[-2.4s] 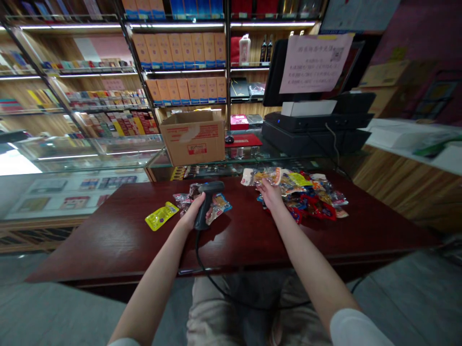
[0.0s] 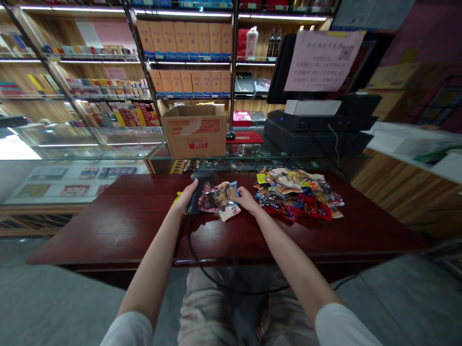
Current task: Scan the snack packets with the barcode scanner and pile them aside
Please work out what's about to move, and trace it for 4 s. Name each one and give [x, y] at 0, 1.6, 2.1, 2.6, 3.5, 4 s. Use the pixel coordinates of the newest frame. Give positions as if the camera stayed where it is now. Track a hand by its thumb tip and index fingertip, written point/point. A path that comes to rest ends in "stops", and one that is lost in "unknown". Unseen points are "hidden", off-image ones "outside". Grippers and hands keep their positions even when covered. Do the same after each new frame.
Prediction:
black barcode scanner: hidden [208, 191] [195, 188] [202, 190] [222, 196] [202, 189]
blue-edged snack packet: [231, 192] [291, 173] stops
clear golden snack packet with white label: [227, 205] [227, 205] [226, 202] [243, 189] [254, 180] [282, 169]
right hand: [230, 197]/[236, 194] [296, 165]/[300, 155] [237, 190]/[240, 188] [246, 181]/[254, 180] [261, 183]/[272, 180] [291, 168]/[307, 159]

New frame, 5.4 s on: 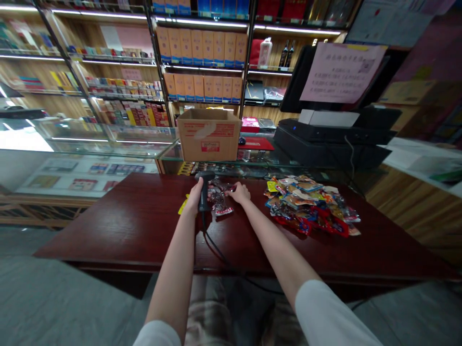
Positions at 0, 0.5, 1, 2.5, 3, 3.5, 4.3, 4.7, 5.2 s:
black barcode scanner: [205, 189] [212, 189] [217, 190] [225, 197] [204, 191] [217, 193] [229, 200] [198, 193] [214, 197]
clear packet of dark meat snack: [224, 190] [255, 187] [261, 181] [332, 195] [335, 198] [335, 198] [335, 198] hidden hidden
dark snack packet with red and silver ends: [219, 204] [219, 204] [219, 204] [219, 204] [235, 208] [264, 197] [257, 198] [305, 179] [336, 199]
left hand: [202, 177]/[210, 183] [209, 177]/[222, 188] [211, 178]/[227, 189] [225, 183]/[234, 198] [201, 177]/[210, 184] [216, 179]/[227, 188] [230, 189]/[238, 202] [201, 179]/[207, 190] [214, 184]/[222, 193]
right hand: [227, 193]/[233, 188] [261, 203]/[265, 198] [267, 201]/[269, 193] [325, 201]/[338, 203] [228, 211]/[240, 208] [258, 199]/[268, 197] [252, 203]/[258, 197] [297, 188]/[309, 183] [332, 200]/[345, 194]

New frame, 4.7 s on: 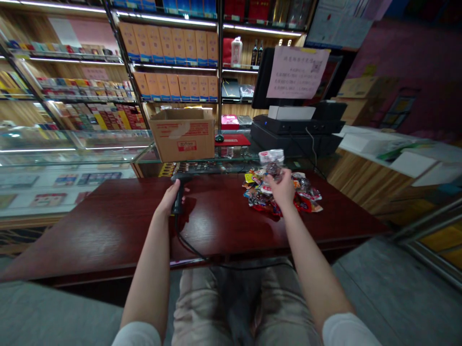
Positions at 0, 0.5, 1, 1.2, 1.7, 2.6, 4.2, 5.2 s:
black barcode scanner: [178, 192] [195, 195] [193, 194] [187, 195] [196, 198] [196, 198] [274, 189] [302, 181]
yellow snack packet: [168, 205] [168, 205] [213, 204] [211, 205] [237, 190] [226, 190] [286, 177] [286, 177]
dark snack packet with red and silver ends: [272, 168] [301, 183] [301, 184] [301, 184] [301, 184] [301, 184] [301, 184] hidden
left hand: [179, 179]/[187, 189] [194, 183]/[202, 190] [190, 180]/[202, 186] [182, 185]/[195, 189] [193, 186]/[205, 192] [193, 186]/[206, 191] unknown
right hand: [268, 176]/[277, 172] [297, 184]/[307, 177] [217, 203]/[227, 200] [210, 208]/[220, 198] [237, 194]/[235, 187] [229, 196]/[225, 189] [270, 190]/[269, 189] [298, 174]/[293, 177]

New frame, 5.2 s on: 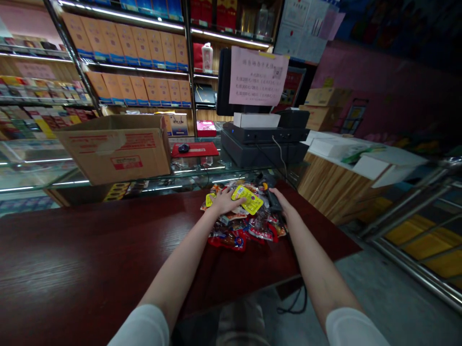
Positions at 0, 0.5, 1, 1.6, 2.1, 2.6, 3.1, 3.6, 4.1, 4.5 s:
black barcode scanner: [271, 196] hidden hidden [255, 196] [251, 185] [205, 199] [197, 211] [206, 208] [233, 194] [241, 197]
yellow snack packet: [248, 199] [248, 199] [225, 213] [224, 213] [197, 199] [151, 199] [158, 208] [132, 220] [84, 239] [93, 233]
left hand: [246, 197]/[237, 192] [226, 212]/[219, 202] [220, 213]/[216, 199] [221, 214]/[217, 202] [199, 198]/[198, 197] [156, 194]/[156, 191] [162, 204]/[165, 200] [132, 213]/[127, 208] [116, 222]/[120, 218] [203, 206]/[204, 194]

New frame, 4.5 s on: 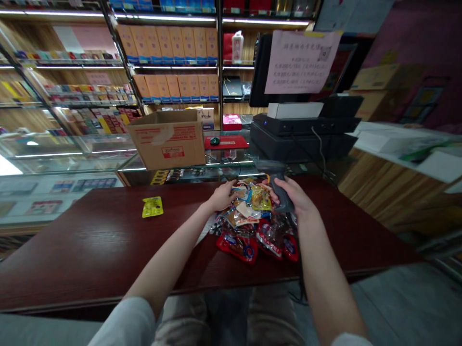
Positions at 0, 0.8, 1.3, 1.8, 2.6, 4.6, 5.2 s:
black barcode scanner: [279, 187] [253, 212] [249, 218] [281, 214] [294, 209] [298, 216] [276, 212]
blue-edged snack packet: [240, 191] [215, 200] [215, 200] [168, 200] [145, 217] stops
clear golden snack packet with white label: hidden hidden hidden [244, 208] [253, 196] [142, 221] [142, 221]
left hand: [236, 195]/[236, 184] [218, 198]/[214, 189] [217, 202]/[213, 189] [171, 200]/[168, 191] [248, 196]/[241, 194] unknown
right hand: [272, 180]/[269, 182] [246, 212]/[245, 209] [244, 220]/[246, 216] [276, 212]/[271, 209] [288, 197]/[286, 198] [287, 211]/[289, 213] [263, 208]/[261, 206]

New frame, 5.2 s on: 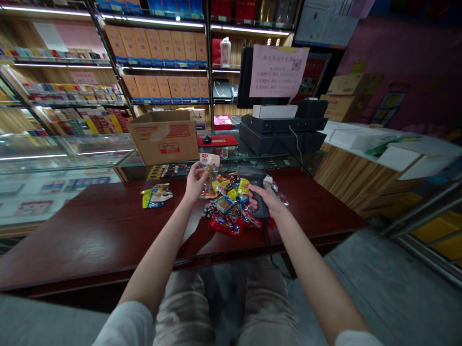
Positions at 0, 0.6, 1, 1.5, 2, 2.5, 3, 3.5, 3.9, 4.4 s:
black barcode scanner: [257, 190] [226, 195] [241, 191] [261, 187] [261, 190] [257, 191] [231, 195] [229, 196] [237, 193] [250, 190]
clear snack packet with white and orange ends: [208, 173] [192, 189] [172, 194] [159, 198] stops
second yellow snack packet: [217, 185] [217, 185] [217, 185] [217, 185] [218, 183] [213, 182] [191, 188] [192, 190] [155, 193] [151, 195]
left hand: [208, 174]/[202, 164] [194, 189]/[193, 176] [172, 188]/[169, 182] [195, 184]/[193, 179] [220, 188]/[213, 186] [213, 177]/[207, 180] [190, 192]/[188, 185] [190, 194]/[189, 188] [155, 193]/[151, 191] [203, 190]/[200, 187]
right hand: [247, 186]/[246, 187] [214, 192]/[221, 195] [231, 186]/[232, 186] [252, 180]/[252, 181] [250, 186]/[250, 186] [245, 186]/[248, 189] [220, 196]/[227, 198] [219, 195]/[224, 197] [226, 191]/[230, 192] [239, 185]/[242, 185]

